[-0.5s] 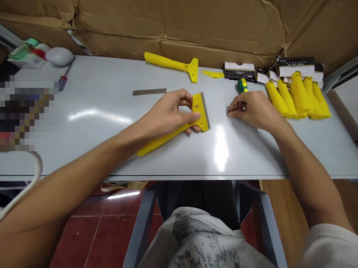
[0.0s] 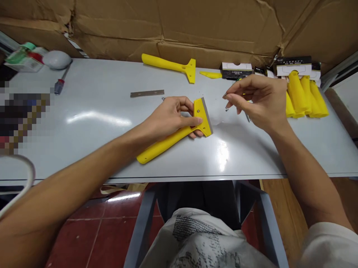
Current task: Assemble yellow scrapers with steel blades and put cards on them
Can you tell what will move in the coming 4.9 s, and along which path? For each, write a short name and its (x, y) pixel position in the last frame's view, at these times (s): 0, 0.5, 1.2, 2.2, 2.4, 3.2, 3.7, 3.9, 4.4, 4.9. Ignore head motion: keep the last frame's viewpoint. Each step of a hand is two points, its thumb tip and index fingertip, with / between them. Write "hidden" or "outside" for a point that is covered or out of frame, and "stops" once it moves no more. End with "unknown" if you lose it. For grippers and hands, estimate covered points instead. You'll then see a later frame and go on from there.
yellow scraper with steel blade: (178, 135) (182, 141) (179, 125) (180, 123) (179, 123) (186, 107) stops
green and yellow screwdriver: (244, 100) (244, 100) (244, 100) (244, 100) (244, 100) (242, 86) (240, 74) (239, 75) (239, 78) (239, 79)
small steel screw: (224, 98) (206, 119) (205, 121) hidden hidden hidden hidden hidden hidden hidden
left hand: (216, 121)/(195, 116) (220, 131)/(202, 122) (207, 123)/(199, 120) (207, 115)/(191, 119) (208, 116)/(195, 119) (212, 115)/(207, 117) (211, 117)/(206, 118) stops
right hand: (220, 98)/(226, 97) (204, 125)/(206, 122) (201, 124)/(207, 113) (203, 119)/(211, 122) (223, 92)/(229, 99) unknown

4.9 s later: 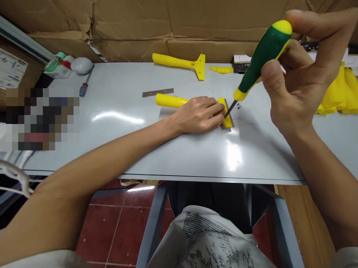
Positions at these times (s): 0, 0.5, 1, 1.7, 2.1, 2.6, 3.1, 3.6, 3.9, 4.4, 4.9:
yellow scraper with steel blade: (195, 106) (196, 107) (197, 106) (197, 106) (197, 107) (197, 106) (200, 111) (208, 127) (205, 118) (200, 111) (206, 108)
green and yellow screwdriver: (256, 69) (255, 71) (258, 69) (258, 73) (256, 73) (256, 70) (272, 66) (282, 64) (279, 64) (260, 100) (256, 112)
small steel screw: hidden hidden hidden hidden hidden hidden hidden (238, 134) (231, 128) (226, 121) (231, 116)
left hand: (221, 117)/(216, 119) (221, 117)/(215, 118) (223, 115)/(217, 118) (221, 117)/(216, 119) (223, 117)/(216, 119) (222, 116)/(217, 118) (224, 117)/(225, 121) (226, 128)/(232, 128) (223, 121)/(221, 117) (217, 114)/(222, 111) (217, 111)/(230, 104)
right hand: (263, 83)/(292, 11) (249, 91)/(273, 15) (256, 77)/(275, 15) (263, 68)/(276, 27) (257, 74)/(275, 29) (253, 80)/(274, 23) unknown

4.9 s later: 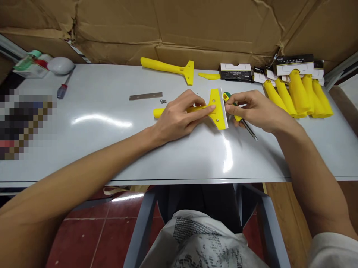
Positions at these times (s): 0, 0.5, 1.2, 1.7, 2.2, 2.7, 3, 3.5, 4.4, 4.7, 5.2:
yellow scraper with steel blade: (194, 112) (191, 111) (182, 113) (182, 113) (183, 113) (183, 111) (183, 115) (186, 115) (190, 115) stops
green and yellow screwdriver: (238, 116) (236, 114) (238, 93) (237, 83) (232, 81) (229, 86) (231, 88) (228, 88) (233, 89) (224, 88) (229, 87)
small steel screw: (218, 120) (217, 118) (212, 123) (209, 122) (208, 122) (213, 125) (214, 126) (212, 126) (213, 122) stops
left hand: (205, 115)/(216, 109) (201, 115)/(217, 107) (200, 116)/(217, 111) (204, 115)/(210, 113) (203, 116)/(209, 115) (207, 118)/(209, 117) (204, 119)/(208, 119) (202, 120)/(208, 119) stops
right hand: (220, 109)/(226, 116) (214, 107)/(224, 115) (229, 93)/(232, 71) (225, 81)/(259, 43) (212, 94)/(253, 38) (210, 104)/(230, 48) (211, 99)/(230, 49) (205, 109)/(228, 53) (209, 113)/(242, 60) (214, 113)/(232, 55) (224, 112)/(242, 55)

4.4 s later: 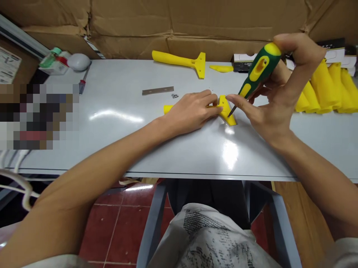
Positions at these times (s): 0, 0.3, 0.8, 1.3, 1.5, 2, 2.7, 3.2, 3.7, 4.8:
green and yellow screwdriver: (253, 80) (247, 77) (252, 77) (254, 78) (270, 66) (256, 75) (256, 75) (256, 75) hidden (254, 77)
right hand: (225, 107)/(266, 46) (233, 106)/(260, 39) (242, 106)/(273, 38) (234, 108)/(263, 54) (244, 105)/(310, 30) (236, 98)/(275, 35) (240, 99)/(274, 37) (241, 99)/(273, 33) unknown

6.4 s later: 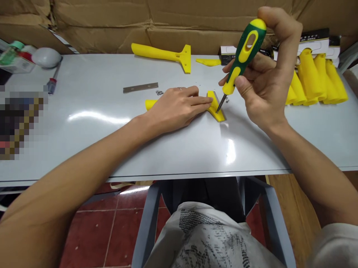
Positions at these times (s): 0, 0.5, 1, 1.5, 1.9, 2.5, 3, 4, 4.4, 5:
green and yellow screwdriver: (239, 65) (237, 65) (235, 69) (242, 66) (242, 66) (241, 66) (240, 66) (239, 70) (237, 68) (249, 92)
right hand: (236, 87)/(255, 17) (233, 94)/(249, 19) (221, 94)/(244, 26) (238, 86)/(259, 14) (236, 78)/(254, 12) (234, 77)/(247, 13) (234, 77)/(249, 11) (233, 86)/(250, 37) (226, 79)/(247, 18) (241, 88)/(245, 69)

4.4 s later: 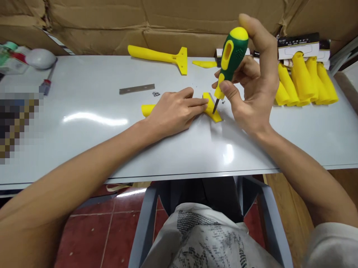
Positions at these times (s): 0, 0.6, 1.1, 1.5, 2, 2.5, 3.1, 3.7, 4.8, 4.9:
yellow scraper with steel blade: (184, 109) (186, 109) (186, 101) (182, 101) (173, 89) (180, 98) stops
green and yellow screwdriver: (228, 70) (244, 93) (244, 97) (244, 97) (244, 97) (244, 97) (244, 97) (244, 97) hidden hidden
small steel screw: (213, 113) (214, 113) (217, 108) (214, 111) (207, 96) (210, 109) (211, 111) (212, 111) (213, 111) (216, 112)
small steel screw: (223, 102) (223, 102) (223, 102) (223, 102) (223, 102) (222, 100) (222, 78) (207, 90) hidden hidden
left hand: (197, 108)/(207, 107) (194, 107)/(205, 107) (193, 102)/(211, 98) (196, 106)/(214, 103) (185, 89)/(199, 86) (193, 103)/(205, 101) (192, 105)/(205, 104) (194, 108)/(209, 106) (196, 109)/(206, 109) (196, 109)/(206, 110)
right hand: (218, 80)/(236, 23) (236, 89)/(240, 71) (212, 85)/(224, 85) (210, 93)/(221, 95) (224, 98)/(224, 97) (229, 98)/(223, 103) (214, 80)/(221, 83) (202, 91)/(210, 91) (200, 87)/(213, 77) (201, 87)/(218, 77)

